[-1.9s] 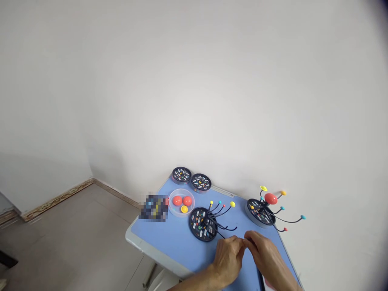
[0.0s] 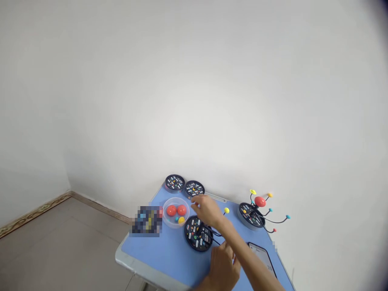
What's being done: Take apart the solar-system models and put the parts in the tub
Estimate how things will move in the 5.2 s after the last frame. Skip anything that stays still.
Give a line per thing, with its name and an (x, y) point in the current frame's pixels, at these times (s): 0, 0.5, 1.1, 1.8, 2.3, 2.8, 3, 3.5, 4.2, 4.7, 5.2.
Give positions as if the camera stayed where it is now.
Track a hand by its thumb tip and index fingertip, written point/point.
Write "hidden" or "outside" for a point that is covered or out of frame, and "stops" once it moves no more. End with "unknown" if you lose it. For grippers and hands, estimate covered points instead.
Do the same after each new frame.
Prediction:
larger yellow planet ball: (227, 210) hidden hidden hidden (233, 220) (232, 219) (232, 218) (234, 214) (190, 200) (183, 212) (176, 223)
left hand: (236, 254)/(239, 248) (217, 221)/(224, 220) (225, 218)/(229, 214) (229, 222)/(230, 226) (229, 223)/(232, 227) (228, 224)/(231, 227) (229, 223)/(231, 226) (227, 224)/(231, 226) (180, 213)/(184, 210) (175, 218)/(178, 216) (197, 209)/(202, 207)
right hand: (195, 204)/(191, 205) (228, 210)/(222, 206) (231, 216)/(229, 216) (231, 216)/(229, 219) (236, 221)/(229, 221) (238, 222)/(231, 222) (235, 219)/(230, 220) (240, 217)/(229, 211) (193, 201)/(188, 200) (183, 213)/(178, 213) (228, 206)/(224, 210)

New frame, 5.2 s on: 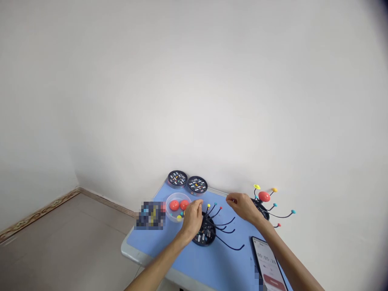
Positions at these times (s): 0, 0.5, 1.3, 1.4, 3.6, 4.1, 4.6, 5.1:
left hand: (200, 204)/(205, 202) (201, 206)/(207, 206) (207, 209)/(211, 211) (207, 209)/(211, 212) (203, 205)/(206, 209) (203, 208)/(209, 206) (205, 212)/(209, 206) (206, 212)/(209, 212)
right hand: (231, 201)/(226, 205) (215, 203)/(209, 200) (208, 204)/(212, 208) (211, 205)/(212, 209) (186, 200)/(185, 204) (214, 200)/(212, 204) (216, 198)/(213, 202) (210, 204)/(209, 210)

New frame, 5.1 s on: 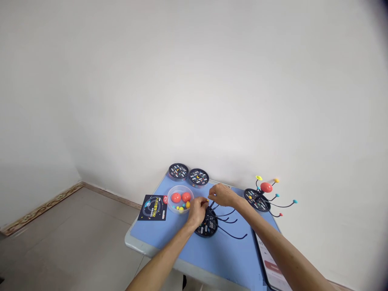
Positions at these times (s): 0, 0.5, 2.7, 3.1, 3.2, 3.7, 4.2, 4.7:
left hand: (207, 203)/(211, 204) (207, 203)/(212, 206) (210, 195)/(209, 193) (210, 197)/(213, 200) (210, 197)/(213, 200) (215, 195)/(217, 198) (221, 200)/(221, 200) (221, 199)/(221, 199)
right hand: (212, 196)/(211, 201) (209, 201)/(212, 204) (179, 200)/(180, 200) (212, 199)/(207, 201) (222, 195)/(217, 196) (218, 192)/(222, 199) stops

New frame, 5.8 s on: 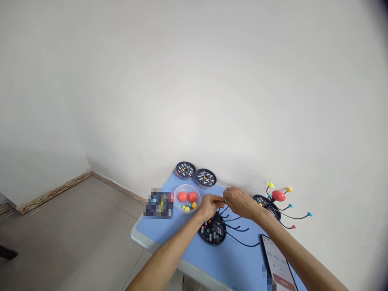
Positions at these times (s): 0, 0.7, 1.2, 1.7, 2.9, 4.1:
small blue planet ball: (226, 201) hidden hidden (187, 204) stops
right hand: (228, 201)/(226, 202) (228, 196)/(220, 198) (190, 199)/(190, 200) (230, 182)/(228, 185) (231, 201)/(231, 209) (233, 203)/(228, 206)

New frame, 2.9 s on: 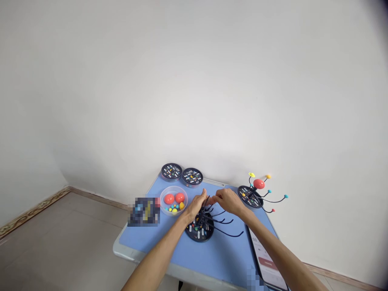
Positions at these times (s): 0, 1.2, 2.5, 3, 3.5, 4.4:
right hand: (216, 197)/(217, 204) (218, 198)/(214, 201) (177, 196)/(172, 197) (165, 200)/(166, 203) (224, 200)/(222, 207) (207, 211)/(202, 212)

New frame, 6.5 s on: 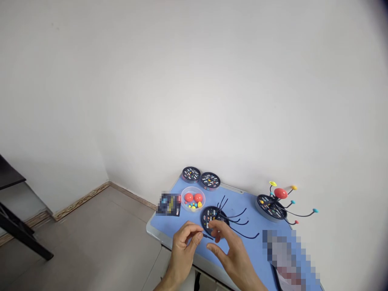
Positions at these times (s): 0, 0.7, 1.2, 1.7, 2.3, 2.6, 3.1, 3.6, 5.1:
short black orbit rod: (207, 236) (212, 266) (207, 267) (179, 232) (182, 214) (183, 208) (185, 200) stops
curved black orbit rod: (218, 205) (218, 205) (218, 205) (218, 205) (218, 208) (219, 209) (219, 211) (219, 211) (221, 226)
left hand: (201, 231)/(205, 233) (214, 269)/(213, 262) (208, 266)/(208, 272) (178, 227)/(177, 233) (186, 197)/(189, 197) (197, 204)/(200, 204) (218, 214)/(220, 214) (218, 214)/(220, 215) (214, 225)/(214, 228)
right hand: (208, 240)/(207, 228) (222, 262)/(216, 265) (217, 260)/(211, 269) (231, 232)/(229, 237) unknown

